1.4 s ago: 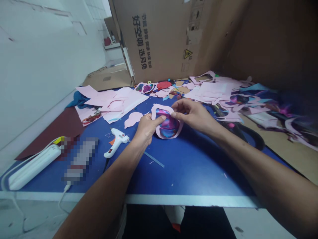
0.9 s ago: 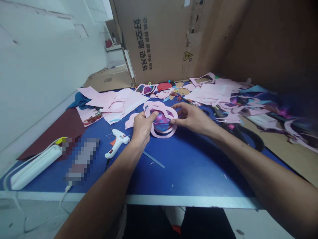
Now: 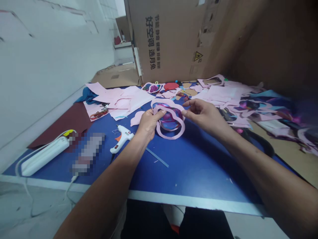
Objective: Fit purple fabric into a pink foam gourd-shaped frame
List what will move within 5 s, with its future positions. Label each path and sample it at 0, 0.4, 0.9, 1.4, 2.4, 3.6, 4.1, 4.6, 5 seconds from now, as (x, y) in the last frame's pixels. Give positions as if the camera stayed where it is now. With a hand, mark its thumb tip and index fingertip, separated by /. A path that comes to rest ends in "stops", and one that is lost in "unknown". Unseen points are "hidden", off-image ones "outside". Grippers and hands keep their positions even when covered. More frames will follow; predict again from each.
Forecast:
pink foam gourd frame with purple fabric: (167, 115) (169, 116) (170, 115) (171, 117) (172, 119) (174, 120) (173, 121) (173, 118) (171, 118)
hollow pink foam gourd outline: (169, 123) (170, 124) (170, 127) (172, 130) (172, 131) (174, 132) (174, 133) (171, 128) (170, 128)
left hand: (168, 111)/(164, 109) (170, 112)/(166, 111) (169, 114)/(167, 113) (172, 115)/(168, 116) (173, 116)/(170, 115) (173, 117)/(171, 118) (174, 118)/(172, 119) (170, 113)/(168, 115) (169, 111)/(166, 115)
right hand: (179, 112)/(182, 109) (177, 116)/(181, 110) (178, 117)/(179, 111) (176, 115)/(180, 118) (176, 114)/(179, 118) (175, 112)/(180, 118) (175, 113)/(180, 118) (180, 111)/(180, 108) (174, 119)/(176, 112)

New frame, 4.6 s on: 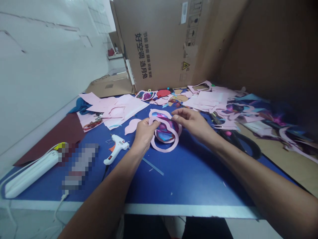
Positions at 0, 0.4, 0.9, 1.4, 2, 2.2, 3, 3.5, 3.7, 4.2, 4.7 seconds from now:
pink foam gourd frame with purple fabric: (165, 125) (164, 125) (165, 126) (161, 123) (164, 125) (170, 128) (183, 114) (190, 102) (180, 114) (172, 134) (171, 134)
left hand: (163, 121)/(161, 123) (161, 119)/(159, 122) (162, 121)/(160, 122) (158, 118)/(156, 118) (161, 119)/(159, 119) (168, 123)/(165, 124) (169, 126)/(165, 126) (165, 125)/(159, 115) (167, 119)/(162, 113) (171, 122)/(167, 125) (169, 121)/(165, 125)
right hand: (171, 118)/(172, 116) (167, 126)/(168, 119) (169, 124)/(168, 119) (170, 120)/(172, 115) (167, 119)/(170, 117) (167, 123)/(171, 124) (181, 108)/(186, 113) (194, 96)/(194, 101) (181, 106)/(185, 111) (166, 126)/(174, 129) (167, 123)/(174, 128)

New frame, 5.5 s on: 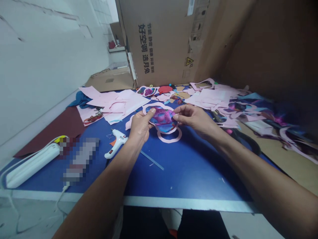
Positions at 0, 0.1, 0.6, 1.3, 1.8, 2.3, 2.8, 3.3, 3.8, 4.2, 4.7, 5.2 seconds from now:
pink foam gourd frame with purple fabric: (161, 118) (162, 118) (164, 120) (164, 121) (172, 130) (174, 132) (180, 119) (190, 112) (189, 113) (190, 111) (182, 112) (179, 121)
hollow pink foam gourd outline: (169, 130) (169, 130) (169, 130) (169, 130) (169, 130) (169, 130) (169, 130) (169, 130) (169, 130) (175, 129) (199, 125) (182, 133)
left hand: (159, 107)/(155, 110) (160, 108)/(156, 110) (162, 109)/(158, 113) (161, 110)/(158, 114) (170, 117)/(168, 122) (172, 119)/(169, 121) (168, 116)/(163, 117) (159, 124)/(158, 122) (160, 123)/(158, 120) (162, 119)/(159, 118) (180, 112)/(175, 111) (177, 115)/(173, 115)
right hand: (171, 117)/(174, 115) (171, 117)/(174, 115) (172, 117)/(176, 119) (170, 118)/(177, 116) (167, 122)/(173, 122) (167, 123)/(174, 124) (177, 111)/(183, 113) (188, 105)/(192, 107) (189, 105)/(192, 107) (192, 102)/(193, 105) (185, 104)/(186, 109) (176, 110)/(180, 115)

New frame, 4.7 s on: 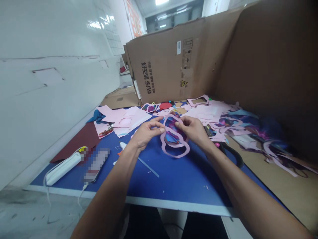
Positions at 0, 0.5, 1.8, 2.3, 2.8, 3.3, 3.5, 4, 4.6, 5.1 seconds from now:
pink foam gourd frame with purple fabric: (174, 129) (171, 136) (161, 132) (163, 132) (164, 133) (168, 136) (168, 135) (168, 136) stops
hollow pink foam gourd outline: (174, 143) (170, 146) (188, 145) (186, 147) stops
left hand: (167, 131)/(165, 130) (168, 132)/(166, 131) (158, 130)/(158, 127) (160, 130)/(160, 128) (162, 131)/(162, 128) (164, 133)/(164, 129) (163, 132)/(159, 122) (165, 132)/(163, 127) (165, 132)/(164, 129) (168, 133)/(167, 130)
right hand: (175, 123)/(177, 126) (168, 128)/(173, 131) (180, 132)/(185, 131) (168, 130)/(171, 129) (165, 131)/(170, 130) (166, 129)/(172, 131) stops

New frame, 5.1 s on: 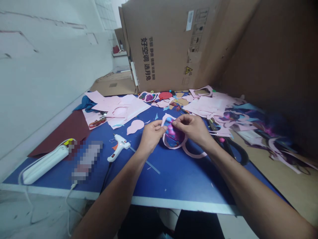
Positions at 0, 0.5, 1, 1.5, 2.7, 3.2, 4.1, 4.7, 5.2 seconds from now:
pink foam gourd frame with purple fabric: (173, 132) (174, 132) (175, 133) (174, 133) (173, 137) (174, 138) (162, 128) stops
left hand: (173, 126)/(170, 123) (173, 128)/(171, 125) (171, 128)/(170, 126) (172, 127)/(169, 125) (171, 126)/(167, 127) (171, 126)/(167, 129) (156, 117)/(154, 120) stops
right hand: (171, 122)/(176, 126) (172, 122)/(176, 126) (174, 121)/(177, 123) (170, 127)/(175, 126) (167, 131)/(175, 131) (167, 132)/(174, 132) (171, 128)/(176, 122) (168, 130)/(174, 125) (169, 126)/(177, 127)

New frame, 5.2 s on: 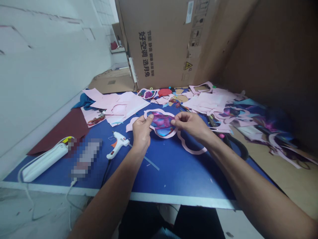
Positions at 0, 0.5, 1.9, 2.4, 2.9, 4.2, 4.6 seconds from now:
pink foam gourd frame with purple fabric: (162, 123) (163, 124) (175, 132) (164, 126) hidden (159, 124) (158, 124)
hollow pink foam gourd outline: (192, 139) (192, 139) (192, 139) (192, 139) (193, 138) (184, 146) (184, 138)
left hand: (155, 113)/(153, 117) (157, 114)/(155, 117) (173, 125)/(167, 128) (159, 119)/(156, 123) unknown
right hand: (168, 122)/(176, 124) (167, 122)/(173, 122) (170, 120)/(176, 122) (187, 114)/(189, 116) (181, 126)/(180, 125) (183, 131)/(183, 130) (183, 121)/(188, 121)

